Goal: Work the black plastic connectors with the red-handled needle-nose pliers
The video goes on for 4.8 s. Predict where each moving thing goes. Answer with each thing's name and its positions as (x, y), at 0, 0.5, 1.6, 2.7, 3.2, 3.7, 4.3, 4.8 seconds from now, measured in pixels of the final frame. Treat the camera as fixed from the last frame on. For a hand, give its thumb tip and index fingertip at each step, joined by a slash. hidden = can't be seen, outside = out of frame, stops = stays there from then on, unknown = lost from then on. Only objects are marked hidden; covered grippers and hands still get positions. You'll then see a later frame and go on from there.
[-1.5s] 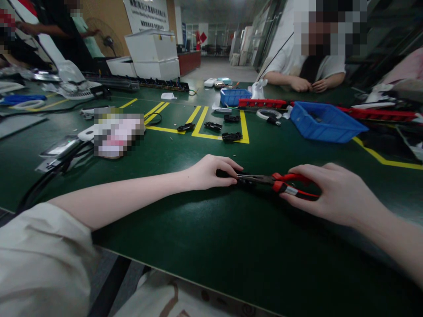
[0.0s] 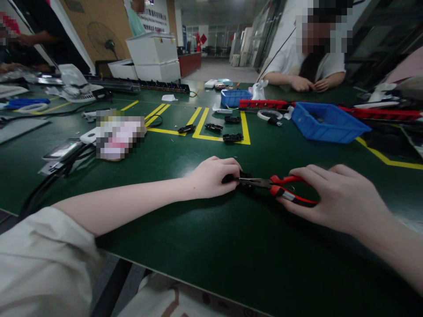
red-handled needle-nose pliers: (276, 185) (290, 179) (296, 176) stops
left hand: (235, 183)/(235, 183) (239, 182)/(238, 184) (237, 181)/(237, 183) (234, 174)/(234, 177) (234, 175)/(235, 177) (235, 178)/(238, 181) (235, 178)/(236, 180) (233, 171)/(237, 171)
right hand: (281, 195)/(290, 177) (293, 188)/(302, 171) (269, 194)/(255, 185) (262, 195)/(252, 202) (251, 200)/(255, 208) (243, 181)/(240, 183) stops

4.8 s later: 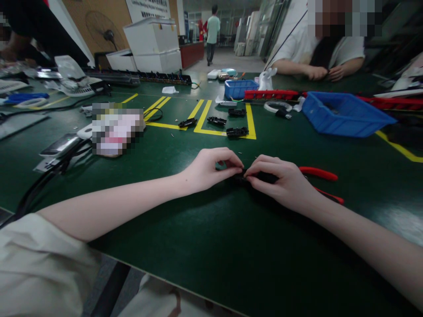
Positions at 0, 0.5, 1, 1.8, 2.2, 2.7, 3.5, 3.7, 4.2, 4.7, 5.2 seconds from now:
red-handled needle-nose pliers: (309, 176) (309, 176) (309, 176) (309, 176) (309, 176) (309, 176) (293, 173) (294, 171) (302, 170) (294, 178) (291, 181)
black plastic connector: (241, 174) (241, 175) (241, 176) (241, 178) hidden hidden (232, 169) (233, 172) (233, 175) (231, 175) (234, 177)
left hand: (237, 169)/(241, 168) (239, 176)/(246, 175) (237, 175)/(244, 177) (238, 178)/(245, 179) (238, 178)/(238, 182) (236, 177)/(233, 175) (228, 170)/(231, 173) (231, 171)/(231, 175) (231, 180)/(249, 166) (234, 183)/(242, 171) (240, 188)/(244, 175)
right hand: (248, 177)/(246, 181) (248, 175)/(246, 179) (247, 176)/(246, 180) (250, 185)/(243, 182) (250, 181)/(241, 182) (246, 176)/(239, 180) (290, 181)/(291, 161) (294, 182)/(291, 162) (299, 179)/(305, 165) (289, 187)/(291, 168) (287, 189)/(288, 168)

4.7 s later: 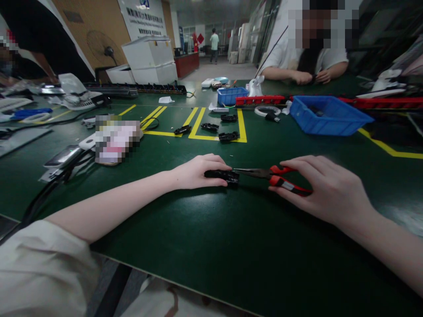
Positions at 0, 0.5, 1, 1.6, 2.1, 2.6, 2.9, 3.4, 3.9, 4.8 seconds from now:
black plastic connector: (223, 176) (224, 178) (224, 177) (224, 177) (227, 179) (230, 184) (228, 183) (228, 182) stops
left hand: (225, 184)/(233, 172) (230, 188)/(235, 176) (230, 187)/(228, 177) (230, 186)/(229, 177) (227, 186)/(229, 180) (226, 190)/(233, 181) (228, 187)/(231, 183) (223, 187)/(231, 177) (227, 193)/(234, 174) (228, 191)/(233, 178)
right hand: (275, 185)/(276, 167) (273, 187)/(273, 168) (271, 187)/(272, 168) (271, 186)/(272, 170) (271, 187)/(273, 172) (278, 183)/(278, 164) (280, 183)/(277, 163) (277, 178)/(278, 164) (285, 181)/(283, 164) (280, 189)/(278, 171)

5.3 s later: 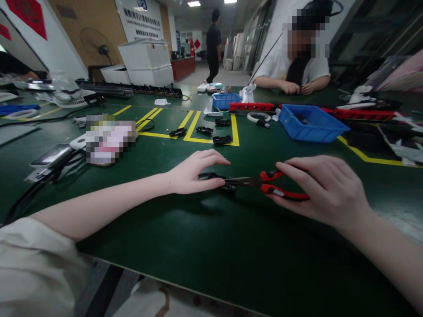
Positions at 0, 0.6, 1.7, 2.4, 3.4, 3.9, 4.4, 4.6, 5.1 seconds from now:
red-handled needle-nose pliers: (266, 183) (275, 204) (277, 196) (272, 194) (261, 174) (251, 177) (247, 171) (248, 172) (250, 179)
left hand: (225, 181)/(231, 166) (303, 205)/(301, 199) (306, 202)/(293, 183) (291, 183)/(293, 172) (273, 169)/(274, 181) (280, 190)/(267, 186) (268, 188)/(263, 173) (272, 195)/(266, 177) (282, 200)/(272, 190)
right hand: (271, 186)/(272, 163) (268, 203)/(280, 173) (278, 197)/(287, 162) (273, 198)/(282, 170) (265, 181)/(256, 176) (268, 197)/(262, 168) (269, 191)/(267, 157) (275, 192)/(268, 158) (275, 191)/(268, 158)

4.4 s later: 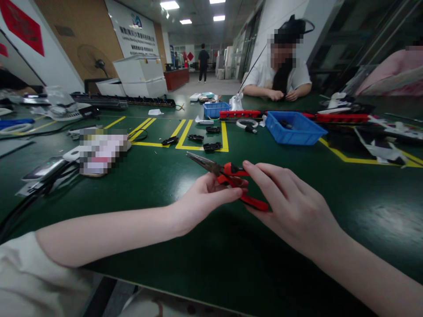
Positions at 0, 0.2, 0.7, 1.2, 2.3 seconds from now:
red-handled needle-nose pliers: (228, 175) (228, 176) (231, 182) (235, 187) (250, 182)
black plastic connector: hidden hidden hidden (218, 194) (212, 185)
left hand: (246, 190)/(243, 176) (249, 195)/(245, 179) (256, 200)/(251, 192) (247, 208)/(248, 197) (211, 191)/(218, 178)
right hand: (249, 193)/(243, 162) (254, 193)/(243, 163) (255, 193)/(244, 163) (245, 196)/(245, 166) (254, 189)/(253, 169)

